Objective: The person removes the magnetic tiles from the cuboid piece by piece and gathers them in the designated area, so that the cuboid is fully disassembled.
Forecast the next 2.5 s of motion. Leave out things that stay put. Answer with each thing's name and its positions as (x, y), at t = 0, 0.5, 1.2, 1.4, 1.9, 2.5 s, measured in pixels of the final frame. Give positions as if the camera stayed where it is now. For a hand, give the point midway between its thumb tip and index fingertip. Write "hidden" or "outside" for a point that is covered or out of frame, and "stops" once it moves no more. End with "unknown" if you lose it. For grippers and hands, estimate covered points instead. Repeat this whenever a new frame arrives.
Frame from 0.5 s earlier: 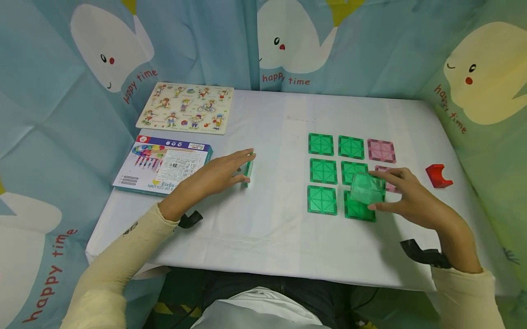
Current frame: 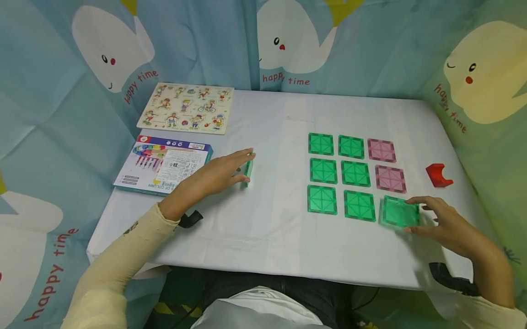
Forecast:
right hand: (414, 216) (412, 221) (327, 167) (287, 169) (258, 173) (265, 172)

